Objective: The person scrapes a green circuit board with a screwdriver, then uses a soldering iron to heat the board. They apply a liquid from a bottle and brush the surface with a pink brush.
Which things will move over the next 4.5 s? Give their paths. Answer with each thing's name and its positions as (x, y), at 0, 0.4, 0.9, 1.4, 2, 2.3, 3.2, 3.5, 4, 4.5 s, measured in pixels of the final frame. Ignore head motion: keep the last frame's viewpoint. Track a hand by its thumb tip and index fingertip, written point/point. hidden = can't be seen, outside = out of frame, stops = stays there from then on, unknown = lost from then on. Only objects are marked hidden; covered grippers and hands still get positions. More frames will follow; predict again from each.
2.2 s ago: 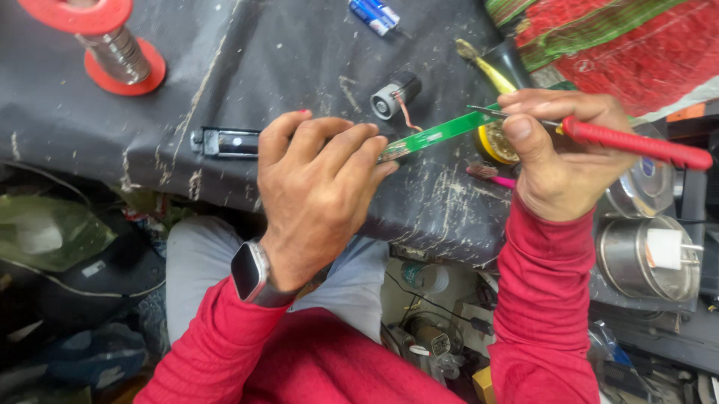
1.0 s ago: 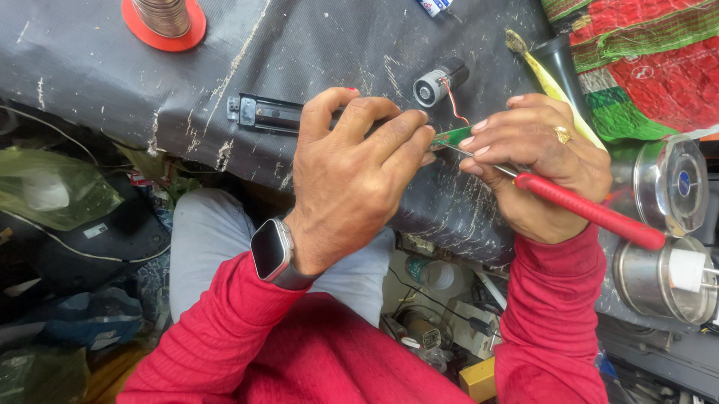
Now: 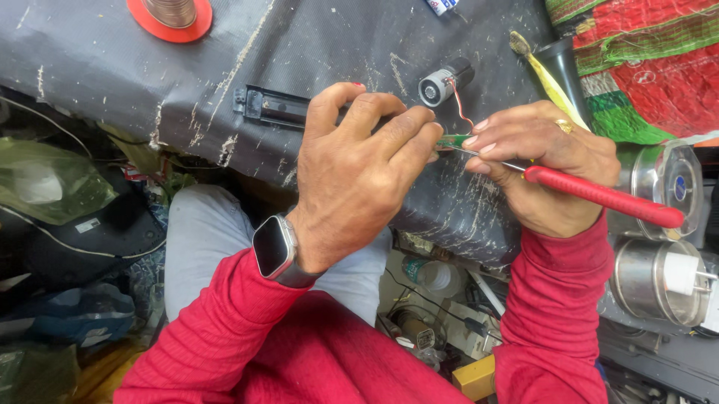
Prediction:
green circuit board strip: (458, 141) (460, 145) (462, 146) (460, 148) (457, 147) (456, 147) (458, 148) (457, 149) (482, 149) (492, 144)
red-handled scraper blade: (564, 183) (572, 184) (579, 170) (575, 175) (568, 183) (566, 185) (566, 188) (562, 189) (656, 218) (506, 234)
right hand: (462, 160)/(489, 148) (467, 157)/(493, 147) (471, 153)/(496, 145) (472, 157)/(498, 146) (468, 159)/(494, 149) (465, 164)/(490, 152) (468, 165)/(497, 154) (469, 168)/(495, 159) (549, 168)/(567, 162) (627, 183)/(619, 161)

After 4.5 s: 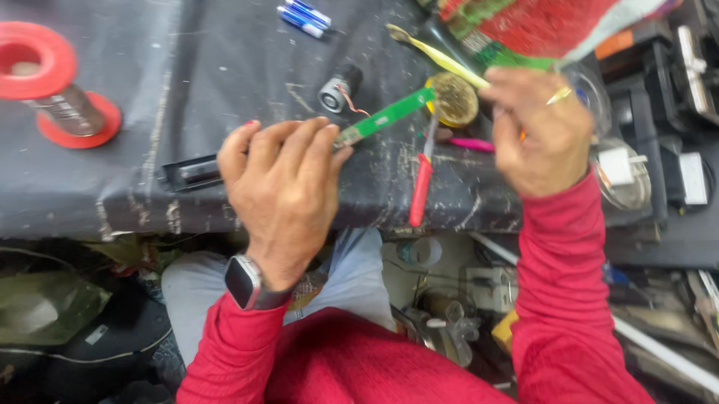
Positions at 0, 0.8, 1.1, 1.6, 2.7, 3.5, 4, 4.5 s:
green circuit board strip: (385, 117) (377, 115) (371, 111) (368, 102) (373, 115) (377, 114) (384, 115) (384, 113)
red-handled scraper blade: (425, 166) (425, 166) (425, 166) (425, 166) (425, 166) (425, 166) (432, 222) (477, 222)
pink toothbrush: (476, 145) (501, 119) (540, 92) (394, 157) (453, 128) (491, 155) stops
left hand: (344, 143)/(329, 123) (338, 151)/(322, 129) (335, 150)/(317, 128) (336, 150)/(315, 132) (335, 153)/(318, 132) (338, 150)/(322, 131) (337, 152)/(327, 135) (339, 150)/(329, 130)
right hand: (511, 105)/(493, 91) (500, 129)/(512, 121) (519, 107)/(535, 85) (413, 182)/(392, 158) (467, 160)/(454, 130) (430, 184)/(409, 171) (414, 218)/(417, 207) (466, 219)/(479, 214)

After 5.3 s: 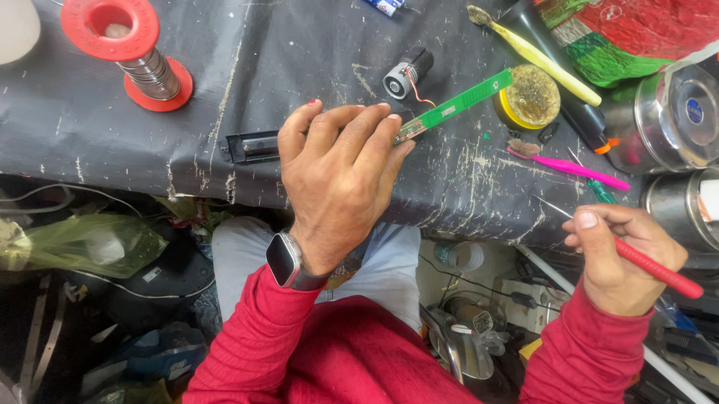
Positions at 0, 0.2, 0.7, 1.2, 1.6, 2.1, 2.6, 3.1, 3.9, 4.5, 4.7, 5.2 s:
red-handled scraper blade: (621, 247) (613, 246) (477, 205) (478, 166) (463, 176) (459, 179) (456, 176) (445, 182) (443, 186) (463, 182) (464, 184) (462, 189)
left hand: (406, 140)/(394, 119) (406, 143)/(392, 120) (397, 141)/(389, 116) (394, 142)/(389, 121) (393, 143)/(389, 122) (392, 143)/(390, 124) (390, 143)/(388, 128) (388, 147)/(389, 121) (386, 147)/(388, 123) (391, 143)/(388, 120) stops
right hand: (588, 217)/(590, 215) (568, 217)/(579, 206) (445, 172)/(455, 164) (440, 152)/(454, 152) (434, 147)/(450, 147) (424, 149)/(447, 152) (423, 150)/(445, 152) (423, 169)/(435, 156) (411, 161)/(424, 154) (424, 151)/(440, 152) stops

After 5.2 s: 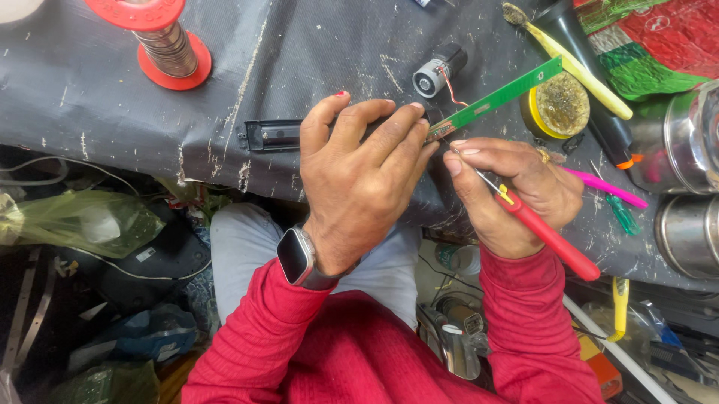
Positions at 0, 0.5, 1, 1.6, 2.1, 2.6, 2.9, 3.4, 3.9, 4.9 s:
green circuit board strip: (494, 100) (500, 98) (502, 100) (502, 100) (501, 99) (501, 99) (502, 97) (504, 96) (507, 99) (508, 109)
red-handled scraper blade: (519, 209) (542, 217) (546, 208) (518, 204) (518, 202) (508, 206) (513, 202) (517, 200) (514, 208) (516, 218)
left hand: (423, 145)/(423, 118) (428, 143)/(428, 117) (430, 142)/(429, 119) stops
right hand: (450, 154)/(472, 158) (472, 158)/(494, 161) (488, 177)/(508, 162) (473, 159)/(488, 151) (471, 160)/(484, 150) (468, 163)/(478, 152) (471, 157)/(481, 149) (472, 155)/(483, 150) (474, 162)/(487, 151) (465, 174)/(478, 166)

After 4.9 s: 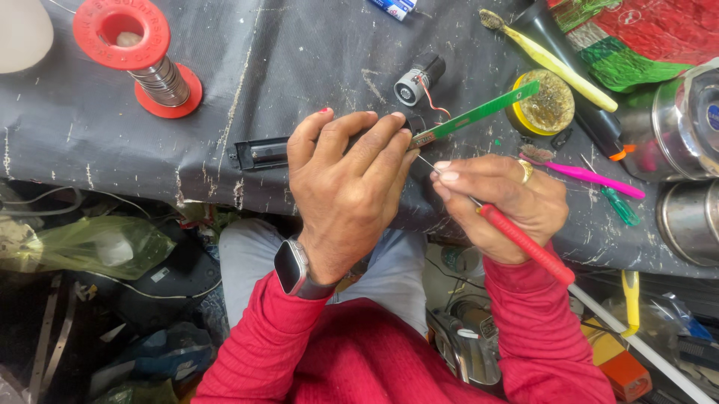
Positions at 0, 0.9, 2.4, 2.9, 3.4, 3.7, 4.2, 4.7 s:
green circuit board strip: (474, 114) (468, 108) (453, 98) (452, 95) (450, 94) (451, 93) (455, 99) (455, 99)
red-handled scraper blade: (494, 218) (518, 211) (489, 206) (490, 206) (490, 204) (494, 198) stops
right hand: (444, 179)/(452, 170) (467, 172)/(483, 165) (433, 177)/(441, 164) (435, 175)/(443, 165) (436, 172)/(444, 161) (431, 172)/(440, 161) stops

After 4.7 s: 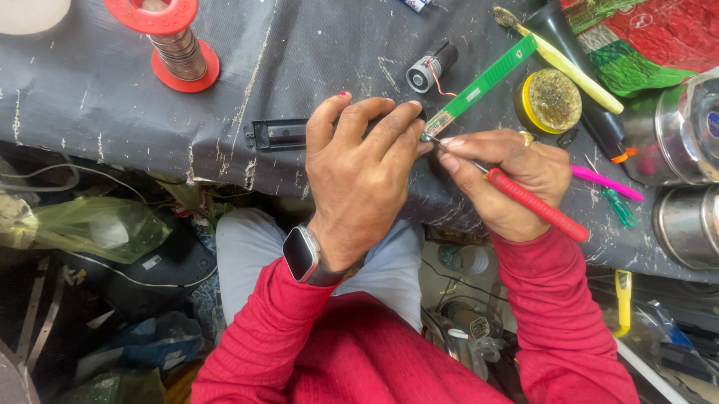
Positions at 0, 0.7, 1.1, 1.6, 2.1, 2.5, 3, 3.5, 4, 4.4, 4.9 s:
green circuit board strip: (479, 88) (477, 88) (488, 83) (493, 98) (524, 112) (511, 150) (499, 170) (491, 185) (487, 185) stops
red-handled scraper blade: (508, 186) (505, 181) (529, 180) (606, 96) (604, 157) (530, 264) (636, 244) (585, 217) (565, 221) (556, 226) (556, 225)
left hand: (424, 145)/(417, 118) (420, 144)/(416, 121) (426, 140)/(424, 117) (436, 147)/(429, 91) (518, 128)/(517, 89) (499, 158)/(500, 130) (487, 178)/(486, 153) (474, 185)/(477, 165) (468, 184)/(471, 166) (466, 184)/(466, 170) (465, 182)/(469, 165)
right hand: (446, 158)/(457, 146) (444, 158)/(452, 147) (476, 143)/(487, 129) (562, 57)/(565, 37) (572, 111)/(578, 91) (492, 247)/(524, 216) (639, 229)/(589, 191) (546, 206)/(545, 192) (519, 204)/(527, 196) stops

